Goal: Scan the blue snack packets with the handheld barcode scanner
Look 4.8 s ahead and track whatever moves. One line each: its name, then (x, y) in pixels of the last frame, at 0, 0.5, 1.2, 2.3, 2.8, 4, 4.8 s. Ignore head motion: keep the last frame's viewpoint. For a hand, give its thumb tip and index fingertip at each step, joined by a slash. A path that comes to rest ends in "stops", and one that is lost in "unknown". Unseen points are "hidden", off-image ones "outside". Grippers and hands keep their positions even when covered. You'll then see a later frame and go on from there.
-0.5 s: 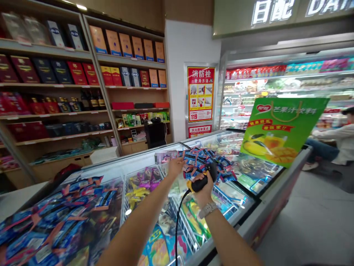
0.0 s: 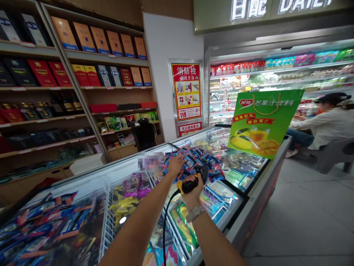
black and yellow handheld barcode scanner: (194, 182) (159, 198) (116, 231) (104, 231) (102, 233) (192, 192) (104, 239)
blue snack packet: hidden hidden (74, 226) (68, 230) (69, 232) (181, 173) hidden
left hand: (185, 160)/(185, 159) (113, 207)/(117, 199) (72, 228)/(74, 222) (69, 236)/(67, 240) (69, 237)/(66, 241) (180, 172)/(180, 168) outside
right hand: (199, 172)/(195, 179) (157, 187)/(158, 189) (112, 217)/(115, 222) (100, 246)/(106, 249) (101, 247)/(107, 250) (194, 180)/(192, 187) (98, 227)/(103, 227)

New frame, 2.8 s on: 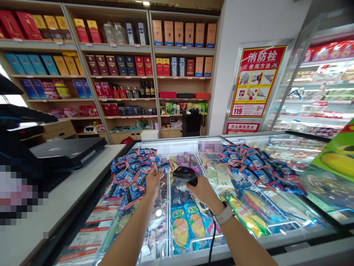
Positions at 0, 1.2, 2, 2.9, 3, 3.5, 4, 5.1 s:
black and yellow handheld barcode scanner: (186, 176) (259, 183) (187, 179) (194, 182) stops
blue snack packet: (163, 166) (242, 163) hidden hidden hidden hidden hidden hidden
blue snack packet: hidden hidden hidden (172, 176) (173, 176) (172, 174) (171, 166) (170, 166)
left hand: (164, 169)/(161, 171) (241, 162)/(242, 158) (139, 184)/(133, 170) (170, 171)/(171, 168) (172, 172)/(173, 171) (173, 171)/(168, 173) (171, 169)/(169, 168) (171, 168)/(169, 167)
right hand: (187, 183)/(189, 187) (265, 173)/(259, 179) (185, 171)/(186, 173) (190, 172)/(190, 175) (190, 172)/(191, 175) (191, 173)/(191, 176) (188, 177)/(189, 179) (187, 176)/(189, 179)

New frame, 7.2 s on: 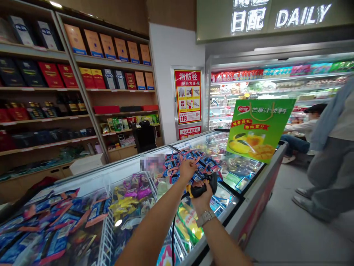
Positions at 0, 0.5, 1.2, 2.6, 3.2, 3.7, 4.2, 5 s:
black and yellow handheld barcode scanner: (202, 188) (200, 186) (127, 216) (113, 222) (171, 199) (204, 185) (178, 187) (125, 219)
blue snack packet: hidden hidden (117, 212) (88, 220) (142, 194) (188, 177) hidden hidden
left hand: (197, 166)/(195, 167) (188, 164)/(188, 161) (112, 214)/(117, 209) (86, 218)/(78, 236) (140, 196)/(133, 202) (190, 178)/(189, 179) (153, 184)/(155, 180) (83, 237)/(86, 216)
right hand: (205, 178)/(204, 186) (199, 176)/(199, 183) (122, 206)/(126, 210) (112, 235)/(117, 238) (169, 189)/(170, 192) (202, 177)/(203, 184) (176, 178)/(178, 182) (118, 211)/(123, 214)

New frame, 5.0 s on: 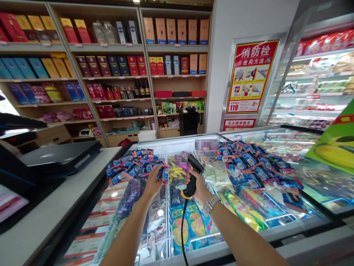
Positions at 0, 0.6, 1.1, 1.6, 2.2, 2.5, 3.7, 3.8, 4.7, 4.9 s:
black and yellow handheld barcode scanner: (192, 177) (193, 179) (183, 177) (182, 179) (247, 180) (259, 180) (191, 179) stops
blue snack packet: (163, 174) (171, 171) (162, 169) (163, 173) (197, 165) (235, 164) hidden hidden hidden hidden
blue snack packet: hidden hidden hidden hidden hidden hidden (175, 172) (177, 172) (172, 167) (170, 165)
left hand: (162, 178)/(162, 166) (170, 172)/(166, 164) (158, 169)/(159, 168) (160, 169)/(161, 169) (197, 170)/(195, 165) (235, 169)/(234, 165) (174, 174)/(170, 169) (176, 173)/(171, 170) unknown
right hand: (189, 170)/(190, 174) (188, 171)/(190, 174) (183, 186)/(186, 189) (182, 188)/(185, 188) (242, 171)/(241, 173) (256, 170)/(256, 176) (187, 171)/(188, 176) unknown

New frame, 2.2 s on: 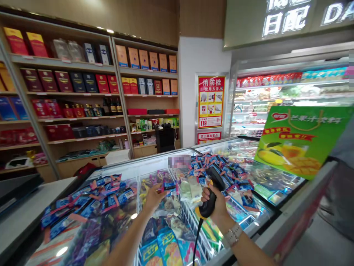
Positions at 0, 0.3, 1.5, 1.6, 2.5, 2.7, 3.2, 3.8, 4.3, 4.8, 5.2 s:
black and yellow handheld barcode scanner: (212, 194) (223, 191) (162, 205) (162, 205) (162, 204) (162, 203) (155, 198) (199, 188) (218, 182) (191, 182) (161, 205)
blue snack packet: (169, 186) (204, 178) hidden hidden hidden hidden hidden hidden hidden hidden hidden
blue snack packet: hidden hidden (147, 199) (149, 199) (141, 194) (140, 193) (136, 193) (171, 182) (203, 169) hidden hidden
left hand: (169, 193)/(168, 187) (204, 183)/(204, 180) (144, 203)/(141, 196) (147, 200)/(142, 197) unknown
right hand: (207, 185)/(207, 187) (219, 181)/(221, 188) (157, 195)/(159, 201) unknown

